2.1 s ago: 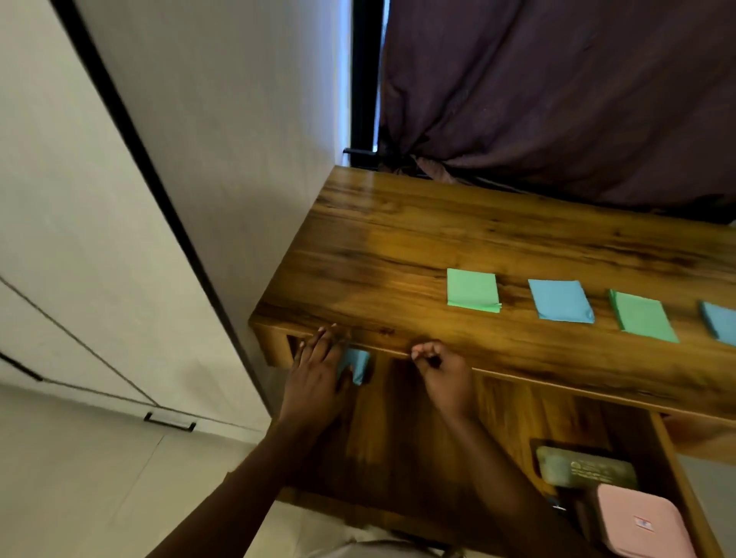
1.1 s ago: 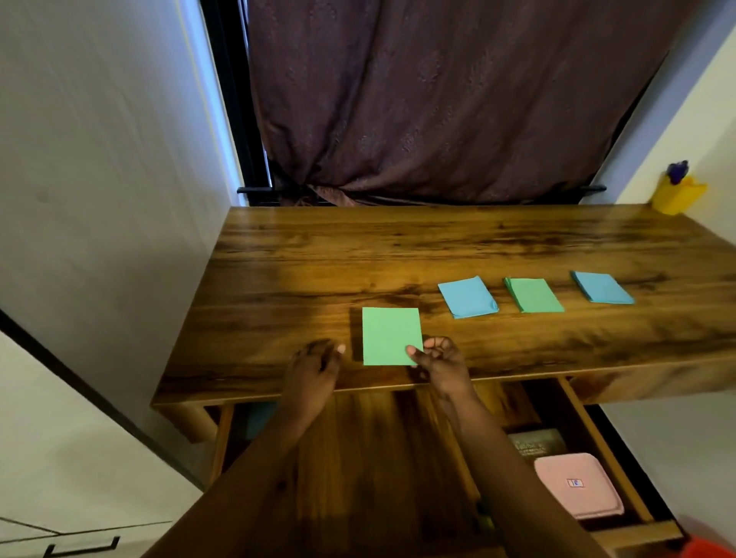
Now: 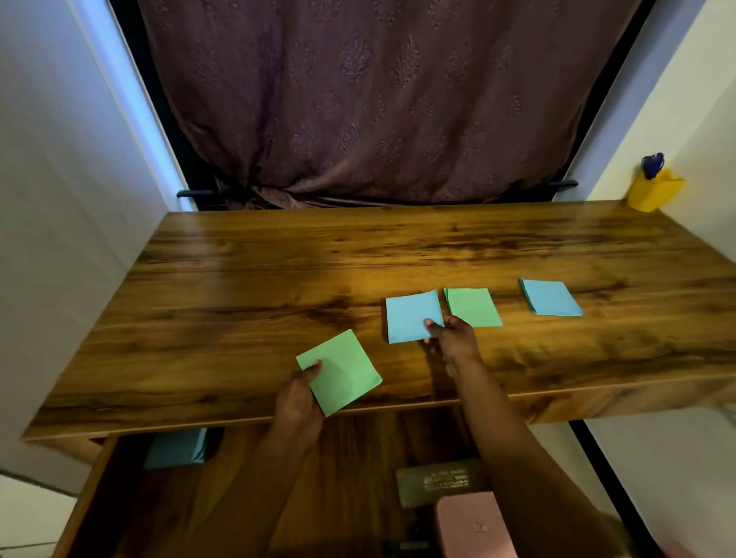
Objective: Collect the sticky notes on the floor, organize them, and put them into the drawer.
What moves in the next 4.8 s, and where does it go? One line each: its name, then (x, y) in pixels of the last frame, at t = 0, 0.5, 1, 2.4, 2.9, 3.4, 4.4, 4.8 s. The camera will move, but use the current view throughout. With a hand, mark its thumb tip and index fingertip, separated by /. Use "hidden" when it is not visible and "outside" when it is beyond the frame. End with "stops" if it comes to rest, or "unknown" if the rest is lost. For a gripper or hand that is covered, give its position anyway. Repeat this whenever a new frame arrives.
green sticky note pad: (339, 372) (386, 355) (436, 338) hidden hidden hidden hidden hidden
blue sticky note pad: (414, 316) (406, 367) (431, 342) (230, 488) (249, 437) (249, 424) (241, 435) (241, 435)
left hand: (323, 363)/(322, 359) (391, 360)/(391, 355) (418, 336)/(412, 327) (166, 525)/(166, 487) (117, 529)/(87, 486) (114, 529)/(86, 484) (410, 337)/(401, 315) (416, 331)/(401, 310)
right hand: (424, 320)/(429, 321) (424, 370)/(435, 353) (460, 339)/(459, 326) (265, 498)/(263, 498) (273, 444)/(271, 440) (262, 421)/(275, 418) (485, 312)/(514, 310) (465, 310)/(495, 300)

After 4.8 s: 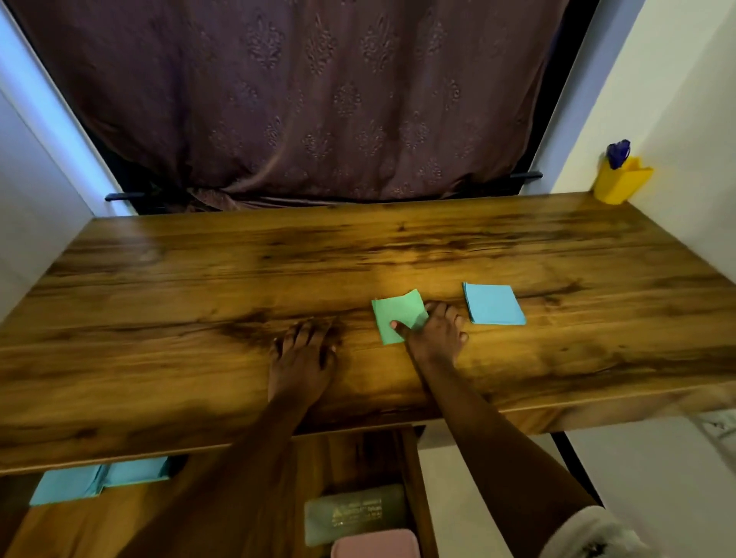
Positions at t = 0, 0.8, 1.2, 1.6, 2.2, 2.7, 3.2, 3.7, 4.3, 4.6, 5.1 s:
green sticky note pad: (400, 316) (408, 330) (409, 354) (404, 358) (405, 348) (412, 362) (405, 374) (389, 358) (372, 342) (373, 345) (367, 365)
blue sticky note pad: (495, 304) (495, 304) (495, 304) (495, 304) (495, 308) (480, 344) (416, 375) (401, 378) (377, 358) (379, 359) (371, 375)
left hand: (333, 348)/(325, 323) (335, 341)/(324, 324) (390, 342)/(391, 338) (397, 361)/(385, 344) (385, 333)/(381, 333) (395, 351)/(396, 350) (390, 362)/(392, 356) (372, 367)/(376, 357) (345, 356)/(342, 349) (352, 364)/(347, 352) (324, 407)/(333, 390)
right hand: (395, 321)/(431, 308) (425, 334)/(428, 324) (436, 356)/(431, 348) (483, 332)/(474, 330) (484, 322)/(496, 285) (507, 333)/(510, 332) (443, 358)/(452, 361) (423, 365)/(427, 354) (400, 351)/(400, 344) (405, 349)/(403, 338) (406, 368)/(397, 351)

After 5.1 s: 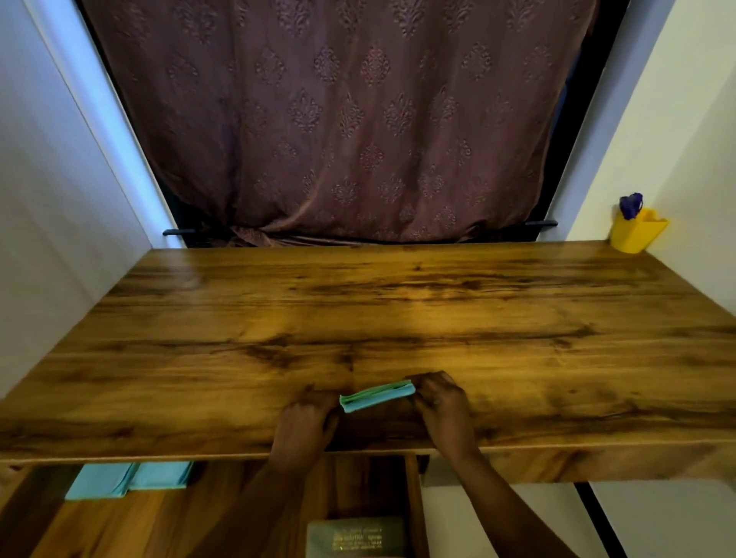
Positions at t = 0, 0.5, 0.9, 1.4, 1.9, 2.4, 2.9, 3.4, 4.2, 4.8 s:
blue sticky note pad: (377, 398) (303, 398) (80, 507) outside outside outside outside outside hidden hidden
wooden desk drawer: (213, 523) (213, 523) (213, 523) (213, 523) (213, 523) (213, 523) (213, 523) (206, 557) (219, 494) (231, 472)
left hand: (333, 427)/(342, 412) (281, 408)/(283, 398) (94, 504)/(99, 495) outside outside outside outside outside outside/(95, 471) (148, 477)/(165, 396)
right hand: (412, 397)/(404, 379) (338, 410)/(339, 408) (159, 503)/(167, 496) outside (79, 556)/outside (79, 551)/(84, 550) (192, 478)/(204, 473) outside (137, 548)/(206, 466) (227, 477)/(225, 403)

